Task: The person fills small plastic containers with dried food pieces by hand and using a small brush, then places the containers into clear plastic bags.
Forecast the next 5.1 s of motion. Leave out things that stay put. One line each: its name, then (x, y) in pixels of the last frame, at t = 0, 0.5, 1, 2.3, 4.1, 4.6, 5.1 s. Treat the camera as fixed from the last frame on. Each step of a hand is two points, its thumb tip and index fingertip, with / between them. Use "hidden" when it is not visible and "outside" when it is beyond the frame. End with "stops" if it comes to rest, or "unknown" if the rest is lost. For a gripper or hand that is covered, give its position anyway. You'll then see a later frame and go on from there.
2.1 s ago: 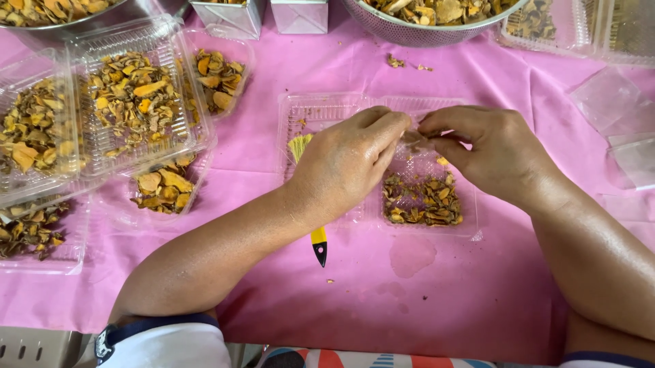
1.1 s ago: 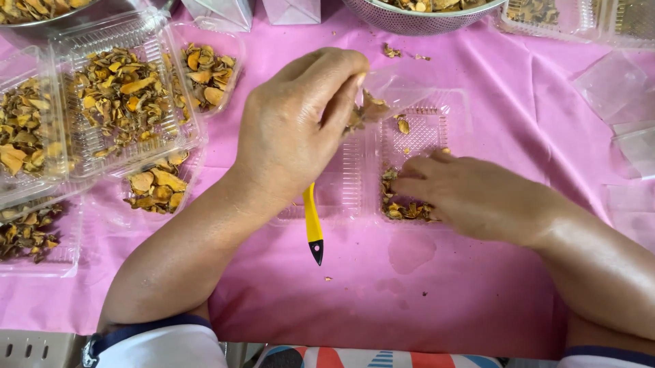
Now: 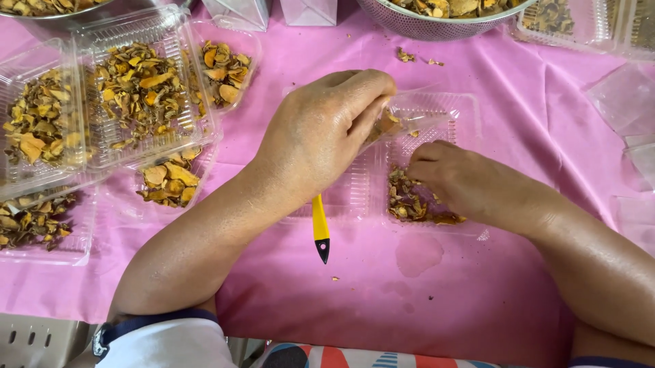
small clear plastic bag: (399, 121) (408, 129) (405, 130) (414, 153) (368, 116) (363, 114) (318, 122)
pinch of dried yellow-brown slices: (418, 186) (467, 130) (438, 149) hidden hidden hidden hidden
left hand: (378, 102)/(385, 104) (392, 123)/(397, 126) (400, 167)/(416, 160) (400, 146)/(402, 147) (330, 98)/(342, 97) (329, 90)/(333, 95) (316, 81)/(322, 85)
right hand: (441, 186)/(436, 195) (469, 138)/(464, 115) (440, 151)/(426, 135) (424, 150)/(403, 150) unknown

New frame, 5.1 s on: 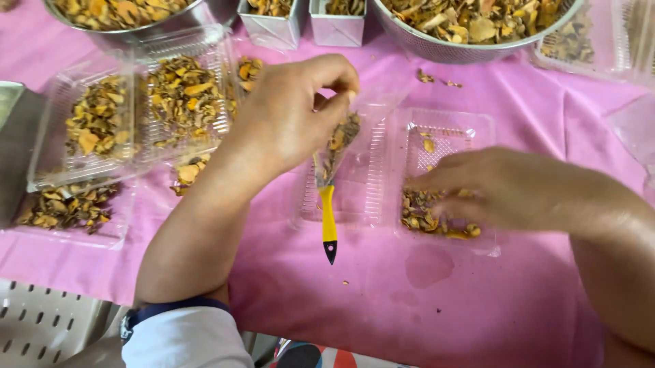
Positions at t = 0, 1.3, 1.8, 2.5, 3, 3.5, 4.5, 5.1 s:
small clear plastic bag: (346, 131) (363, 119) (378, 142) (411, 156) (405, 171) (403, 160) (382, 158) (376, 88)
pinch of dried yellow-brown slices: (418, 202) (407, 197) (455, 120) (430, 141) hidden hidden (409, 147) hidden
left hand: (347, 94)/(352, 98) (356, 84)/(359, 90) (380, 118)/(389, 117) (401, 153)/(407, 156) (396, 161)/(397, 168) (394, 147)/(402, 151) (411, 128)/(416, 126) (372, 172)/(376, 31)
right hand: (442, 211)/(403, 191) (418, 203)/(401, 190) (460, 128)/(451, 112) (436, 149)/(420, 135) (422, 156)/(411, 146) (418, 155)/(408, 135) (434, 154)/(422, 126) (394, 76)/(384, 81)

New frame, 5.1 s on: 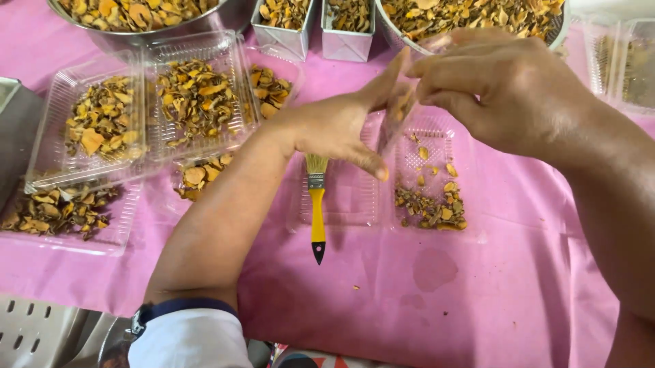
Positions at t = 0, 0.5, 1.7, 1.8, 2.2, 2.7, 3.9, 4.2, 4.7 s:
small clear plastic bag: (401, 100) (390, 146) (379, 140) (380, 130) (377, 138) (379, 139) (372, 144) (374, 150) (376, 154)
left hand: (391, 179)/(400, 50) (383, 181)/(419, 102) (374, 117)/(381, 115) (370, 111)/(379, 109) (368, 115)/(378, 114) (371, 122)/(383, 121) (367, 114)/(372, 113) (369, 122)/(373, 120) (373, 130)/(380, 126)
right hand: (423, 90)/(413, 94) (409, 111)/(407, 111) (418, 165)/(412, 160) (420, 176)/(412, 169) (409, 214)/(398, 202) (416, 221)/(401, 218) (472, 127)/(469, 114) (468, 239)/(422, 212) (443, 222)/(426, 211)

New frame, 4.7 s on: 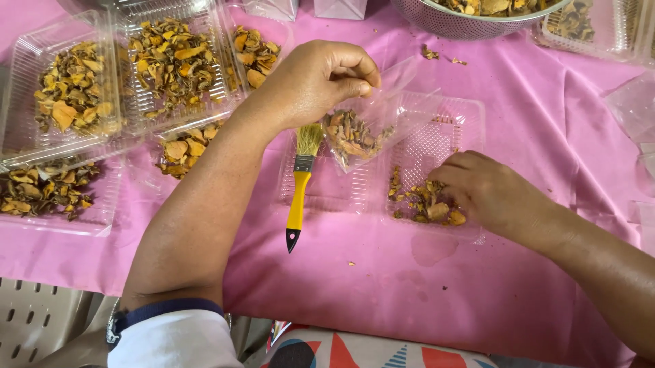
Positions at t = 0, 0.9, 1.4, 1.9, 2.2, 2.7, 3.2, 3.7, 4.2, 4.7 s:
small clear plastic bag: (375, 119) (373, 132) (373, 126) (386, 125) (376, 107) (381, 93) stops
pinch of dried yellow-brown slices: (438, 191) (435, 94) (399, 91) hidden hidden hidden hidden hidden hidden hidden
pinch of dried yellow-brown slices: hidden (425, 205) (425, 205) (425, 205) (418, 202) (408, 198) (401, 196) (429, 201) (419, 196) (445, 153)
left hand: (371, 91)/(379, 87) (376, 102)/(391, 104) (380, 97)/(390, 95) (384, 86)/(389, 83) (368, 72)/(378, 72) (361, 67)/(371, 66) (367, 70)/(375, 71) stops
right hand: (448, 192)/(429, 181) (430, 109)/(418, 86) (434, 96)/(422, 89) (503, 66)/(495, 61) (396, 210)/(388, 176) (406, 203)/(402, 199) (403, 205)/(390, 202) (451, 209)/(428, 171) (428, 212)/(408, 209) (445, 162)/(437, 144)

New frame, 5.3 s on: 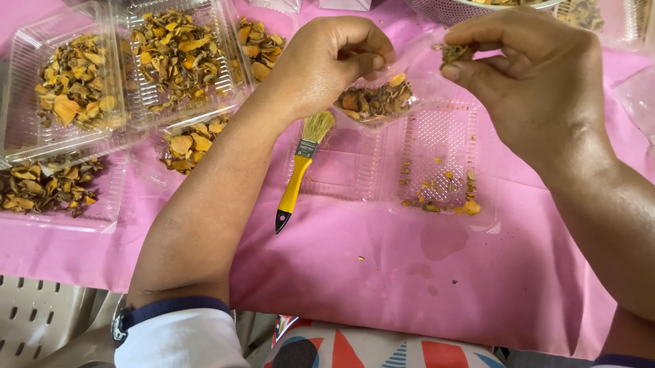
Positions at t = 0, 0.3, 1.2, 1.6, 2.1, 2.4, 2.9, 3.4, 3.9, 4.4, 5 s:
pinch of dried yellow-brown slices: (453, 52) (471, 57) (399, 78) hidden hidden hidden hidden hidden hidden hidden hidden
left hand: (381, 62)/(390, 63) (381, 58)/(389, 60) (373, 40)/(377, 41) (370, 47)/(380, 44) (367, 46)/(375, 44) (376, 57)/(385, 53) (385, 61)/(392, 58) (374, 57)/(388, 53) (373, 54)/(384, 51) (375, 53)/(381, 52) (381, 46)/(373, 61)
right hand: (442, 65)/(449, 39) (458, 69)/(462, 46) (449, 214)/(422, 170) (470, 209)/(458, 218) (494, 219)/(461, 224) (472, 213)/(472, 226) (453, 51)/(446, 50) (416, 193)/(411, 157) (420, 187)/(416, 193) (495, 206)/(470, 217) (485, 215)/(419, 209)

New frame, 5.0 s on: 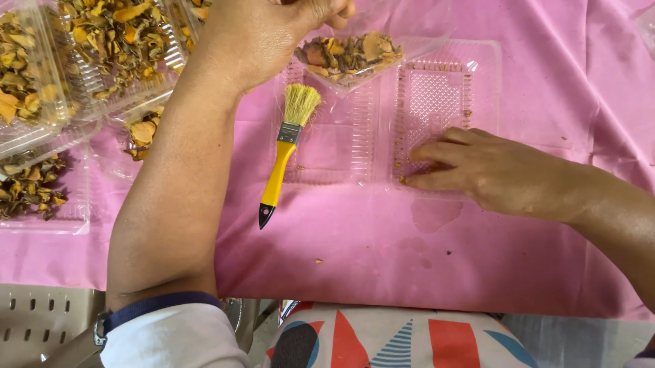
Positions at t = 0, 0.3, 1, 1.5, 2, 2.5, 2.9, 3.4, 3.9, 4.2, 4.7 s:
small clear plastic bag: (362, 45) (361, 47) (363, 49) (369, 49) (366, 56) (373, 63) (379, 48) (377, 49) (380, 54) (379, 57) (380, 61)
left hand: outside/(341, 12) outside (350, 3)/(361, 4) (352, 20)/(364, 21) (351, 20)/(332, 26) (358, 20)/(355, 32) (362, 23)/(371, 14) (357, 23)/(375, 17) (365, 28)/(375, 21) stops
right hand: (481, 180)/(409, 179) (485, 187)/(419, 187) (481, 200)/(459, 205) (483, 51)/(492, 51) (479, 50)/(466, 48) (494, 181)/(480, 185) (462, 183)/(441, 176) (459, 186)/(450, 196) (478, 21)/(478, 30) (513, 4)/(493, 1) (499, 184)/(478, 197)

